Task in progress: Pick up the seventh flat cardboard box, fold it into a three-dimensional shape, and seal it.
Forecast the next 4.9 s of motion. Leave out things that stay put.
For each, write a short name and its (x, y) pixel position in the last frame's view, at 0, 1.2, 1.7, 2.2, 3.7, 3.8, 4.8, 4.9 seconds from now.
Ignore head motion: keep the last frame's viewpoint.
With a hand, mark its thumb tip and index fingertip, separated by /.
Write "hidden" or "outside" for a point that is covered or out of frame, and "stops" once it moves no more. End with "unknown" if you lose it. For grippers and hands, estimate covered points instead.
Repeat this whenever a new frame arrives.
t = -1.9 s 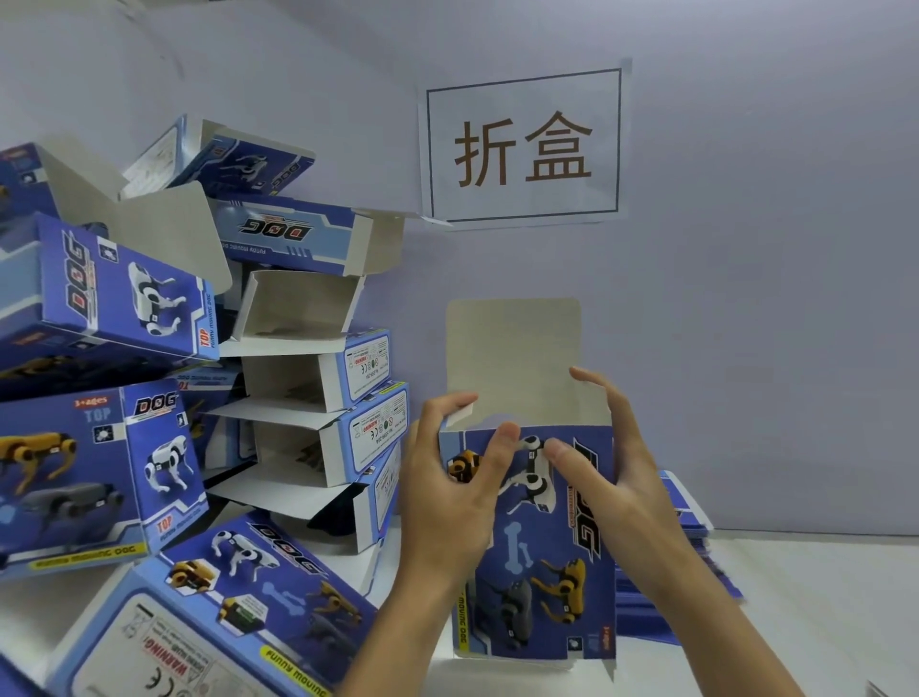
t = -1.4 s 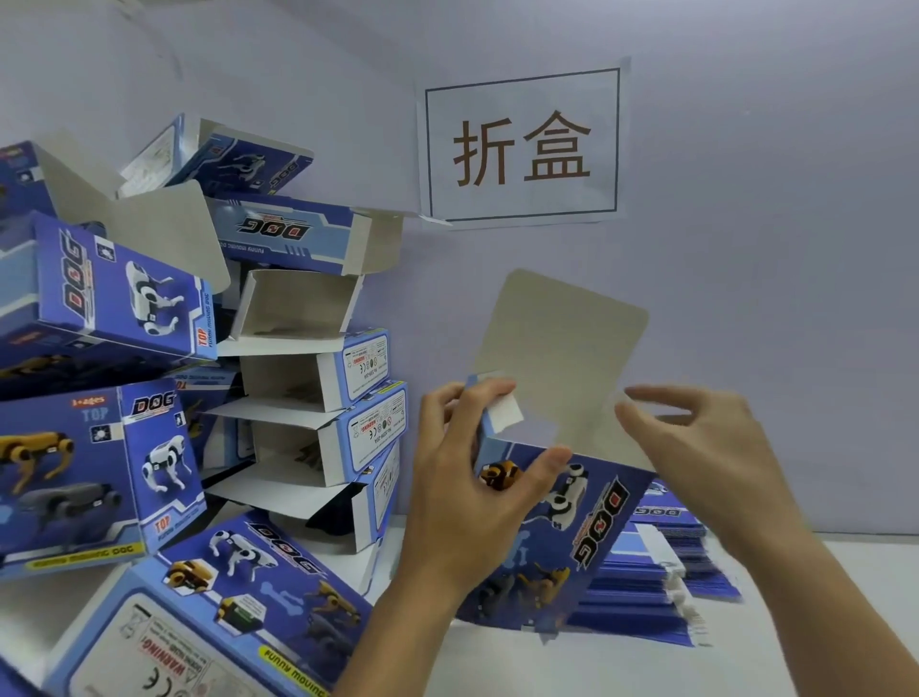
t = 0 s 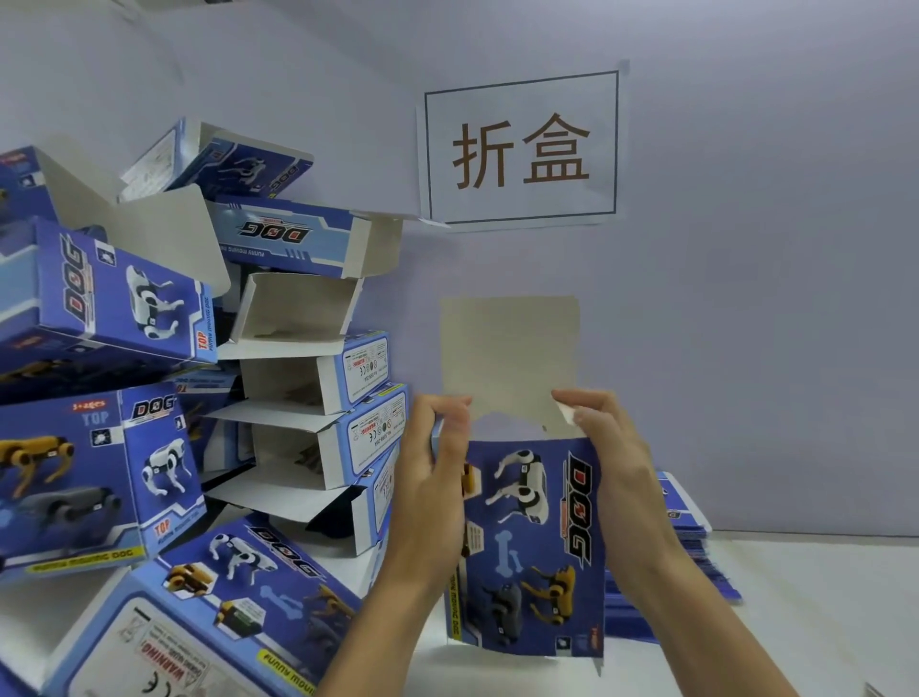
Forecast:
blue robot dog cardboard box: (526, 525) (522, 535) (510, 531) (615, 477) (623, 611) (624, 616) (599, 585) (595, 583)
left hand: (476, 406)/(483, 408) (424, 416)/(462, 416) (394, 398)/(410, 376) (429, 416)/(447, 406) (506, 474)/(502, 467) (512, 478)/(506, 465) (433, 450)/(421, 442) (419, 436)/(407, 434)
right hand: (576, 414)/(546, 398) (598, 428)/(559, 419) (547, 453)/(561, 357) (709, 387)/(675, 412) unknown

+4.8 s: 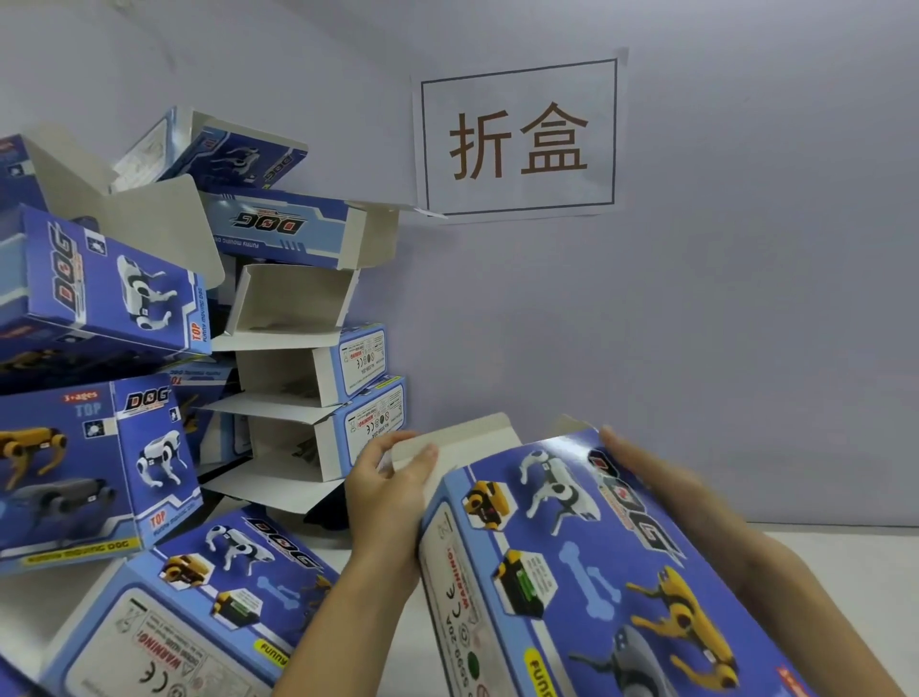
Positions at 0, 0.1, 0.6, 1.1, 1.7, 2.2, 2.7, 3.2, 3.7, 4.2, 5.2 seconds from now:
blue robot dog cardboard box: (596, 575) (591, 572) (578, 502) (525, 518) (521, 524) (510, 525) (521, 523) (522, 521) (527, 523) (525, 521) (520, 521)
left hand: (430, 442)/(418, 434) (415, 428)/(403, 426) (466, 406)/(450, 382) (495, 403)/(480, 403) (439, 412)/(426, 367) (401, 394)/(443, 406) (466, 402)/(472, 405) (473, 405)/(473, 408) (470, 400)/(498, 401) (482, 411)/(498, 410) (496, 431)/(489, 408)
right hand: (574, 445)/(538, 482) (564, 444)/(542, 475) (624, 409)/(624, 360) (573, 435)/(560, 389) (563, 415)/(567, 375) (585, 413)/(545, 409) (567, 401)/(551, 393) (557, 401)/(555, 401) (588, 430)/(564, 414) (567, 423)/(556, 409) (551, 423)/(542, 410)

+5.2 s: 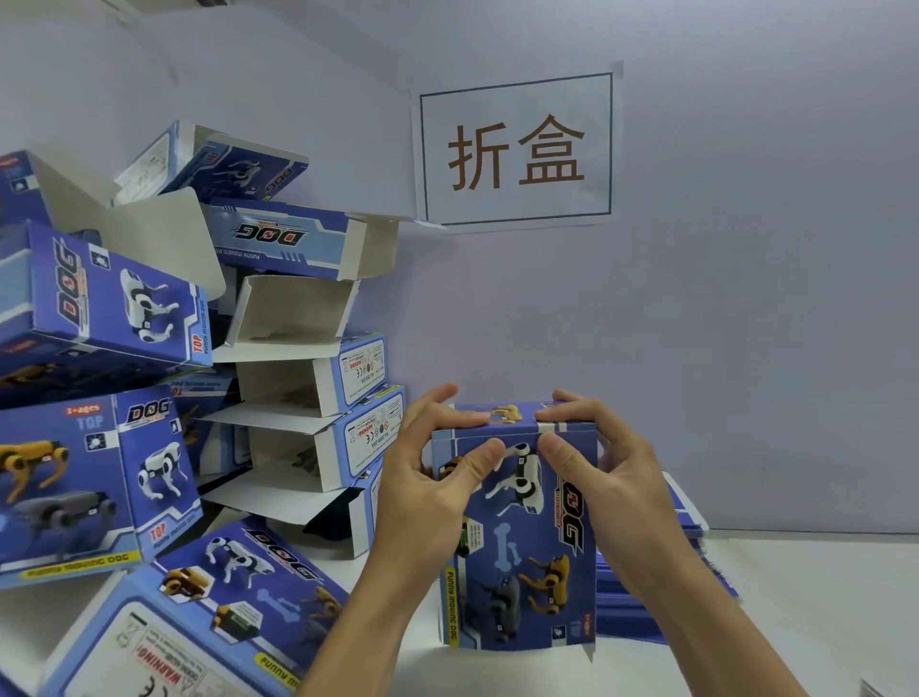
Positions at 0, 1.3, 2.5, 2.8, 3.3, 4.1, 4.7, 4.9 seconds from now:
blue robot dog cardboard box: (520, 532) (447, 417) (494, 577) (525, 577) (513, 577) (507, 589) (513, 589) (514, 596)
left hand: (496, 442)/(488, 419) (374, 407)/(361, 422) (449, 472)/(470, 458) (501, 461)/(526, 461) (463, 456)/(493, 467) (434, 462)/(428, 505) (436, 486)/(443, 489) (460, 469)/(469, 466)
right hand: (550, 433)/(541, 420) (548, 446)/(516, 474) (569, 540)/(526, 499) (592, 486)/(604, 523) (572, 503)/(562, 509) (575, 482)/(583, 490) (580, 487)/(578, 470) (576, 479)/(564, 469)

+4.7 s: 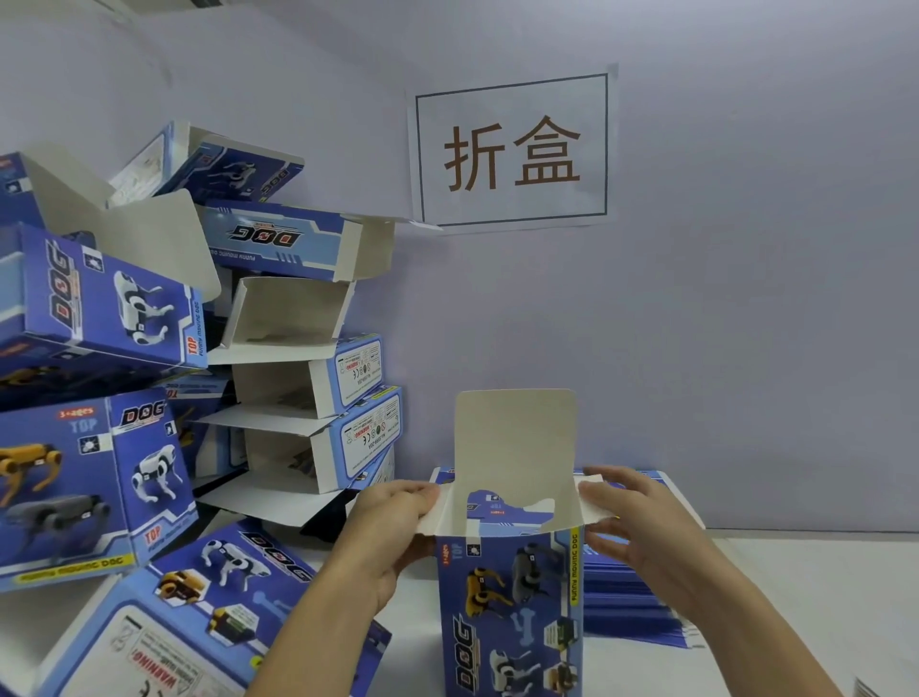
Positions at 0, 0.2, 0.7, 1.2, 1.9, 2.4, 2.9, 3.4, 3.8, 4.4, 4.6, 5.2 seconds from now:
blue robot dog cardboard box: (510, 589) (510, 597) (513, 605) (508, 614) (519, 606) (521, 612) (520, 614) (516, 598) (550, 500) (497, 514) (503, 508) (539, 517)
left hand: (432, 487)/(439, 490) (456, 470)/(465, 466) (476, 444)/(457, 495) (468, 480)/(471, 511) (481, 421)/(487, 418) (498, 427)/(509, 403) (489, 430)/(502, 421) (467, 414)/(438, 389) (481, 519)/(482, 415) (454, 429)/(448, 414) (441, 410)/(464, 429) (468, 431)/(500, 431)
right hand: (576, 487)/(574, 471) (572, 479)/(560, 470) (569, 455)/(563, 498) (562, 493)/(570, 499) (570, 417)/(561, 417) (556, 426)/(554, 407) (556, 428)/(547, 408) (569, 486)/(550, 476) (645, 437)/(626, 431) (614, 398)/(572, 419) (564, 425)/(550, 390) (560, 442)/(555, 429)

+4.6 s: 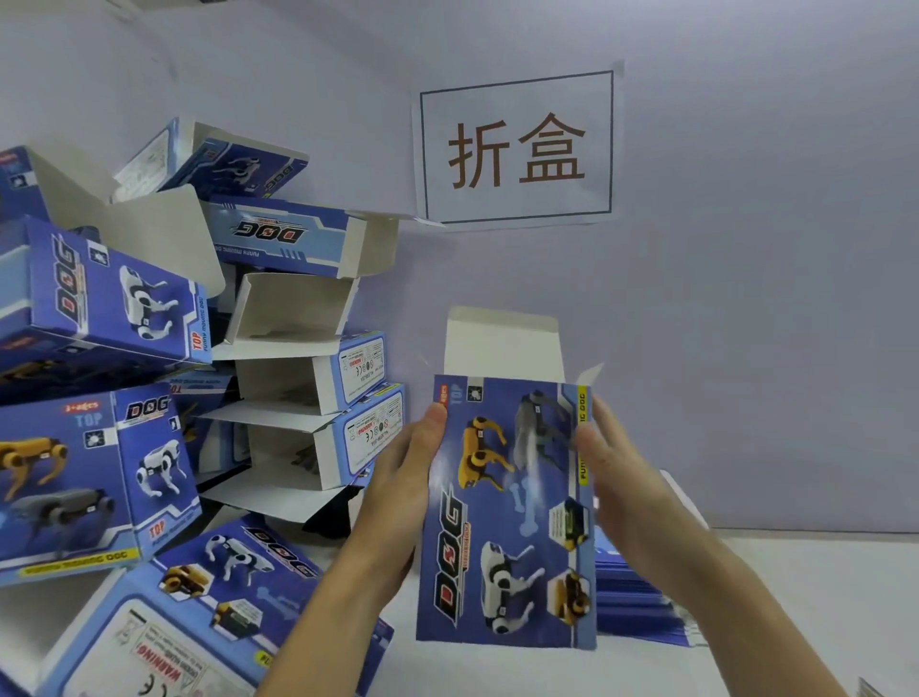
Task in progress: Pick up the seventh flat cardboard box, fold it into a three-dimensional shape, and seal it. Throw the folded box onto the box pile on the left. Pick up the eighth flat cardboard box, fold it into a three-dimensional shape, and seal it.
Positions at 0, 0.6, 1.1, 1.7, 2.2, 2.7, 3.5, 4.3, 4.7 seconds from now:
blue robot dog cardboard box: (507, 506) (543, 515) (509, 519) (572, 489) (526, 415) outside hidden hidden hidden
blue robot dog cardboard box: (537, 540) (537, 540) (537, 540) (537, 540) (537, 540) (537, 540) (561, 545) (598, 393) (524, 497)
left hand: (446, 407)/(468, 426) (473, 428)/(504, 428) (416, 432)/(457, 434) (531, 504)/(521, 477) (475, 460)/(459, 426) (390, 55)/(427, 107) (496, 567)/(494, 530) (481, 465)/(452, 441) (435, 448)/(452, 442)
right hand: (569, 423)/(554, 388) (565, 440)/(559, 427) (523, 466)/(526, 445) (609, 421)/(592, 416) (709, 431)/(619, 428) (608, 516)/(585, 511) (559, 559)/(553, 522) (689, 415)/(677, 411) (606, 447)/(590, 444)

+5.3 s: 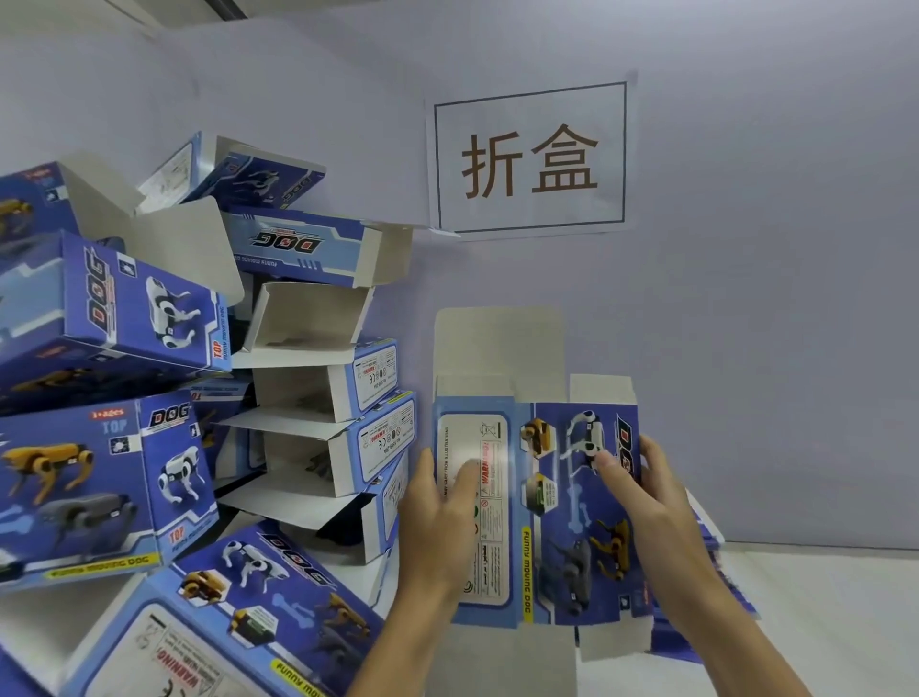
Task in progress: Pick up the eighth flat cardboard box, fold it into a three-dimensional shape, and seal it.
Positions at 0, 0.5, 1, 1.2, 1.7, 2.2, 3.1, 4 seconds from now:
blue robot dog cardboard box: (543, 510) (566, 516) (569, 522) (571, 533) (557, 531) (549, 531) (539, 525) (529, 522)
left hand: (470, 458)/(476, 450) (487, 463)/(481, 437) (513, 479)/(548, 416) (524, 482)/(537, 441) (584, 496)/(517, 439) (533, 468)/(473, 436) (542, 464)/(501, 418) (459, 437)/(480, 428)
right hand: (605, 455)/(601, 435) (621, 440)/(614, 453) (579, 426)/(613, 487) (594, 419)/(628, 474) (589, 404)/(581, 416) (564, 482)/(558, 421) (557, 471)/(561, 435) (565, 468)/(560, 438)

